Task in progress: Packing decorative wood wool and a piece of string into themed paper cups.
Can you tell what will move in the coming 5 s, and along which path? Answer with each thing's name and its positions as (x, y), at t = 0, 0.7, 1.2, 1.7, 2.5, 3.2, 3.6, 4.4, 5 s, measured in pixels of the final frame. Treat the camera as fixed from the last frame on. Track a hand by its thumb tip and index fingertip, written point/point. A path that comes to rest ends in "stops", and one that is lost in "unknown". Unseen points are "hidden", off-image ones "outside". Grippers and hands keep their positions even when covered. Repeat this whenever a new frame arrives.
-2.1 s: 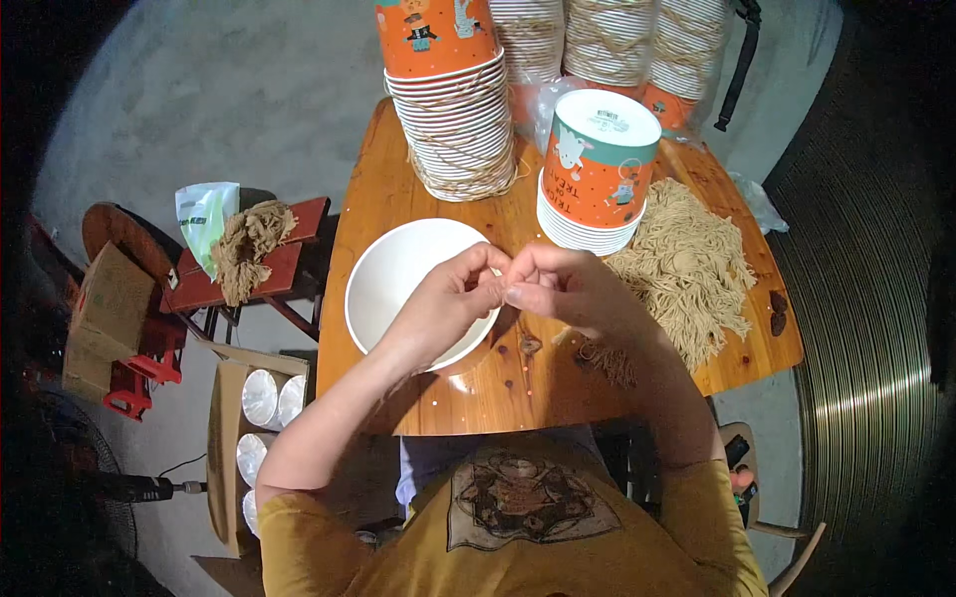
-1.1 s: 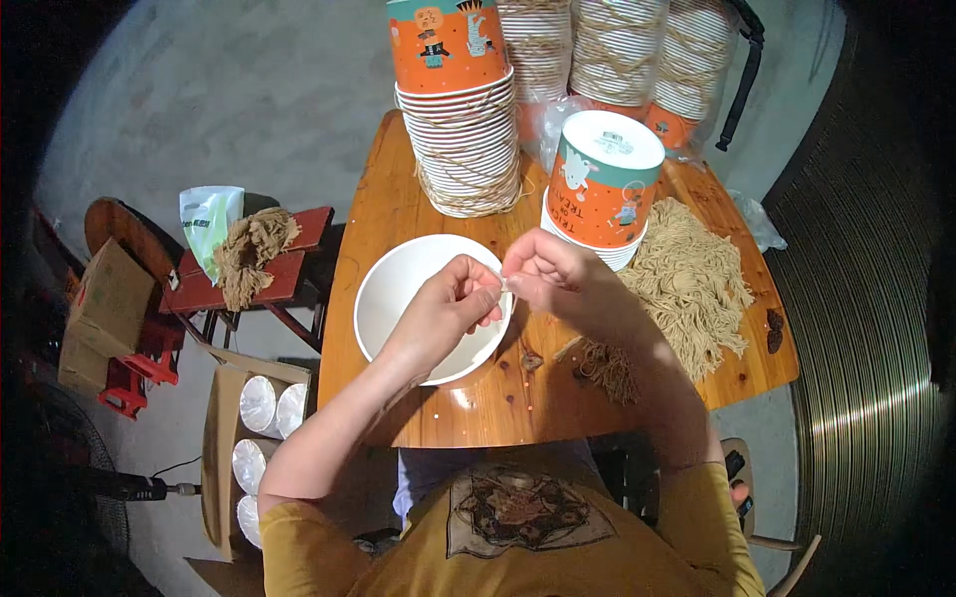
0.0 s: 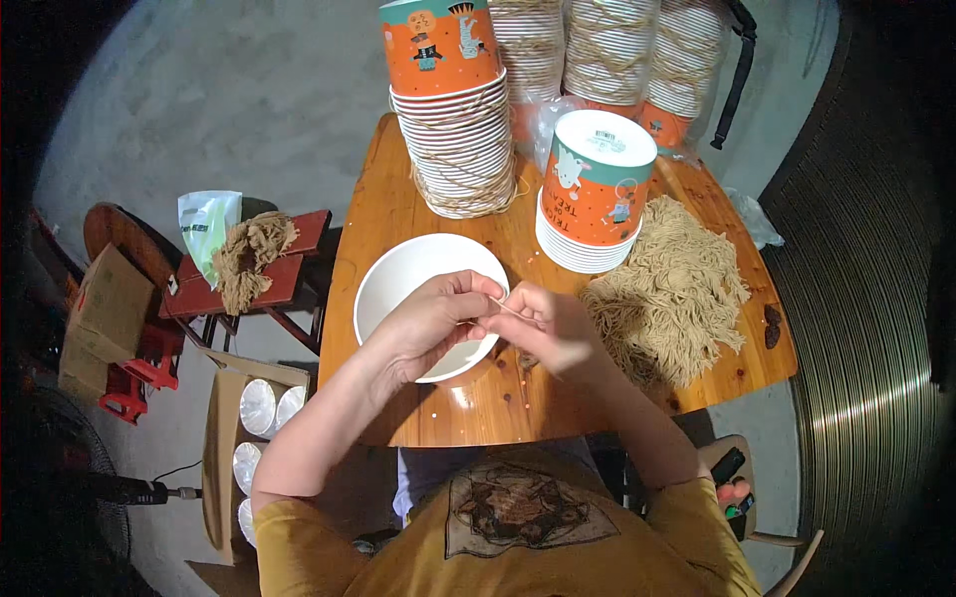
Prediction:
piece of tan string: (509, 310) (502, 288) (508, 278) (502, 272) (506, 274) (519, 278) (525, 287) (520, 301) (513, 306)
left hand: (497, 304)/(499, 298) (499, 294)/(497, 280) (491, 279)/(491, 259) (492, 275)/(487, 262) (500, 271)/(499, 277) (518, 297)/(513, 306) (515, 296)/(516, 310) (512, 303)/(516, 306) (504, 304)/(509, 298)
right hand: (496, 319)/(512, 326) (511, 292)/(513, 279) (505, 288)/(509, 286) (508, 278)/(505, 282) (517, 271)/(518, 268) (533, 274)/(530, 284) (524, 291)/(523, 288) (519, 306)/(525, 300) (517, 306)/(523, 301)

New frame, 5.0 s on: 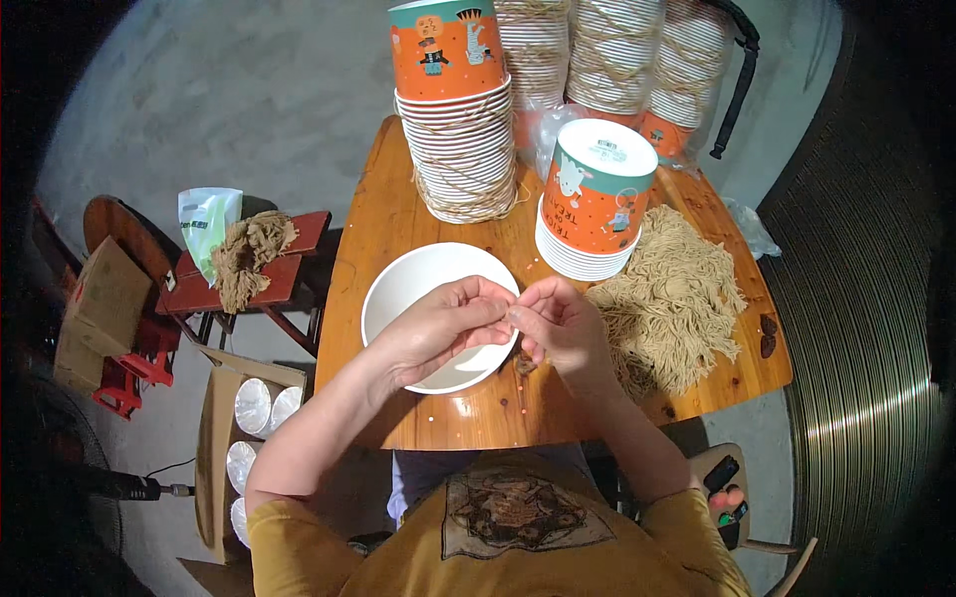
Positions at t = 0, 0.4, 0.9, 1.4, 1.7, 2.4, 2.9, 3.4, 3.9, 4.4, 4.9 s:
left hand: (502, 309)/(507, 304) (512, 323)/(509, 307) (509, 325)/(506, 293) (504, 325)/(500, 293) (503, 316)/(498, 297) (499, 306)/(496, 303) (487, 306)/(491, 297) (499, 315)/(491, 314) (502, 306)/(493, 293) (511, 307)/(504, 278) (514, 305)/(504, 281)

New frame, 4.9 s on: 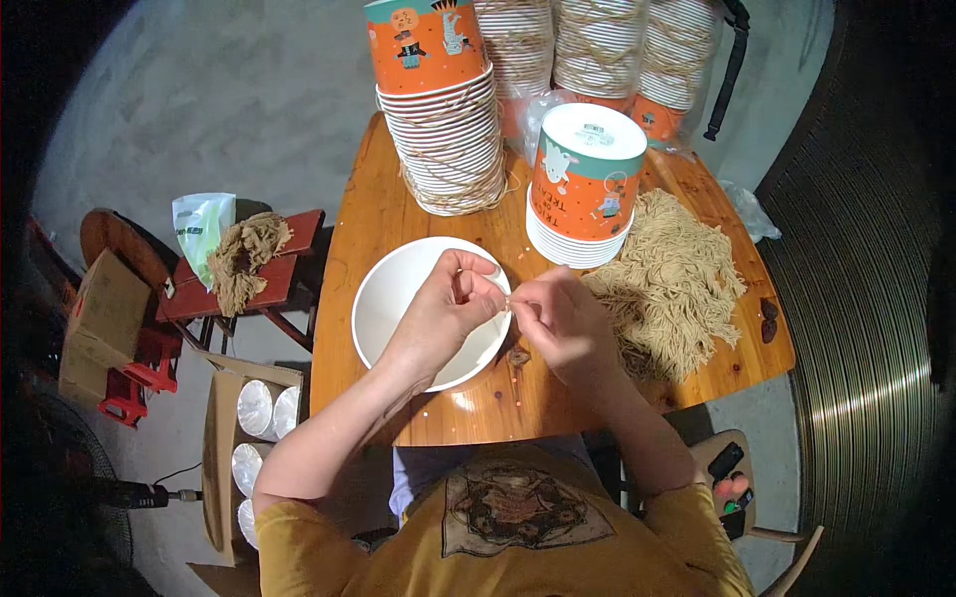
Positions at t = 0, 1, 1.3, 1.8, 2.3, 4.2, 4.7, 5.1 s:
piece of tan string: (508, 303) (522, 307) (523, 311) (528, 314) (516, 309) (518, 312) (506, 312) (495, 306)
left hand: (504, 296)/(494, 272) (510, 306)/(500, 270) (502, 306)/(493, 271) (508, 307)/(500, 279) (508, 316)/(503, 287) (492, 305)/(485, 295) (485, 296)/(476, 291) (488, 362)/(468, 352)
right hand: (522, 305)/(527, 295) (525, 303)/(528, 301) (524, 304)/(525, 315) (533, 302)/(530, 320) (525, 303)/(523, 310) (533, 325)/(540, 316) (518, 320)/(525, 299) (522, 296)/(517, 293)

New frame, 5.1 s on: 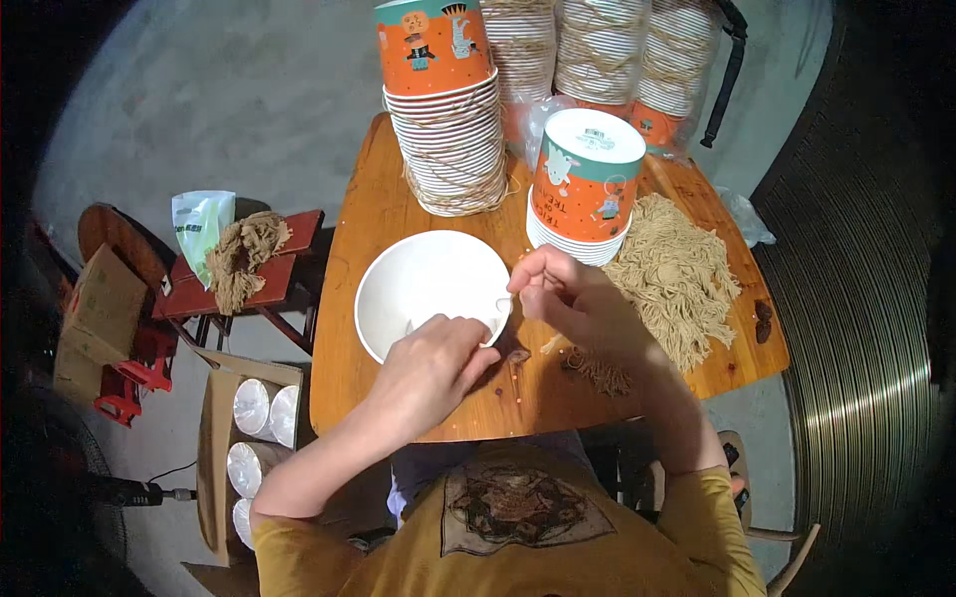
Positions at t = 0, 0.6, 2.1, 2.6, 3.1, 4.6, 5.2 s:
orange paper bucket with white interior: (433, 301) (447, 294) (428, 279) (431, 278) (431, 276) (427, 275) (423, 276)
piece of tan string: (500, 303) (466, 307) (488, 227) (490, 251) (469, 241) (466, 231) (467, 226)
left hand: (492, 359)/(472, 349) (469, 341)/(472, 327) (370, 276)/(359, 279) (473, 326)/(458, 295) (395, 297)/(412, 281) (430, 299)/(435, 281) (434, 300)/(441, 282)
right hand: (527, 294)/(522, 291) (465, 294)/(462, 288) (628, 214)/(616, 196) (557, 258)/(562, 257) (502, 293)/(505, 285) (493, 303)/(495, 294) (473, 287)/(477, 278)

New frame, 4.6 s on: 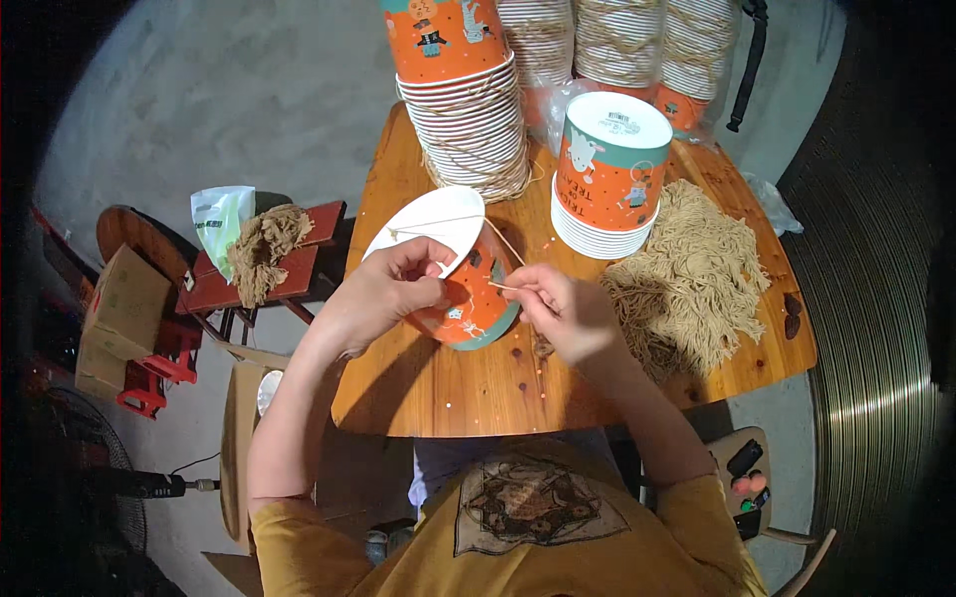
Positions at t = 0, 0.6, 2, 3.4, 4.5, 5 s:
orange paper bucket with white interior: (445, 267) (441, 269) (460, 271) stops
piece of tan string: (485, 221) (485, 216) (507, 240) (511, 251) (527, 264) (518, 260)
left hand: (448, 292)/(453, 273) (453, 293)/(460, 274) (494, 252)/(495, 260) (533, 263)/(539, 269) (528, 268)/(534, 262) (524, 288)/(522, 260)
right hand: (515, 294)/(516, 284) (493, 278)/(497, 269) (536, 276)/(536, 263) (520, 232)/(514, 224) (545, 275)/(545, 261) (546, 258)/(542, 245)

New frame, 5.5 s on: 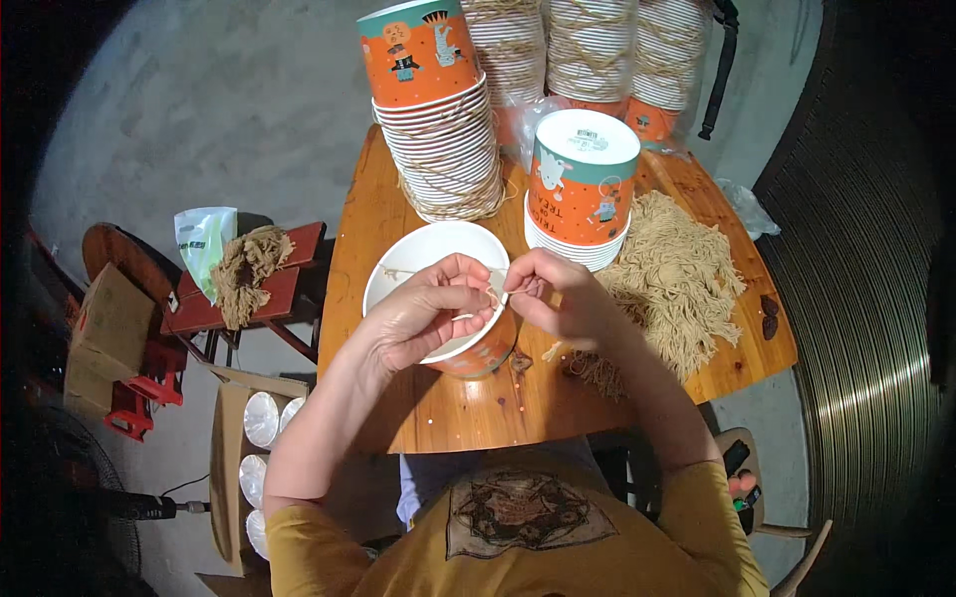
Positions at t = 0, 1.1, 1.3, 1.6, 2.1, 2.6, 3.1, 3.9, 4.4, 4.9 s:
piece of tan string: (490, 294) (500, 285) (502, 289) (500, 286) (485, 285) (499, 288) (505, 288) stops
left hand: (484, 297)/(480, 276) (505, 291)/(506, 292) (507, 281)/(510, 286) (517, 273)/(514, 275) (521, 287)/(525, 292) (516, 286)/(521, 294) (512, 287)/(520, 294) (515, 306)/(511, 290) (508, 300)/(498, 281) (501, 298)/(495, 289)
right hand: (513, 300)/(513, 287) (533, 289)/(530, 291) (520, 294)/(521, 292) (528, 289)/(528, 284) (507, 278)/(500, 271) (528, 311)/(538, 299) (528, 296)/(538, 290) (535, 286)/(531, 279) (522, 302)/(527, 293) (524, 294)/(533, 292)

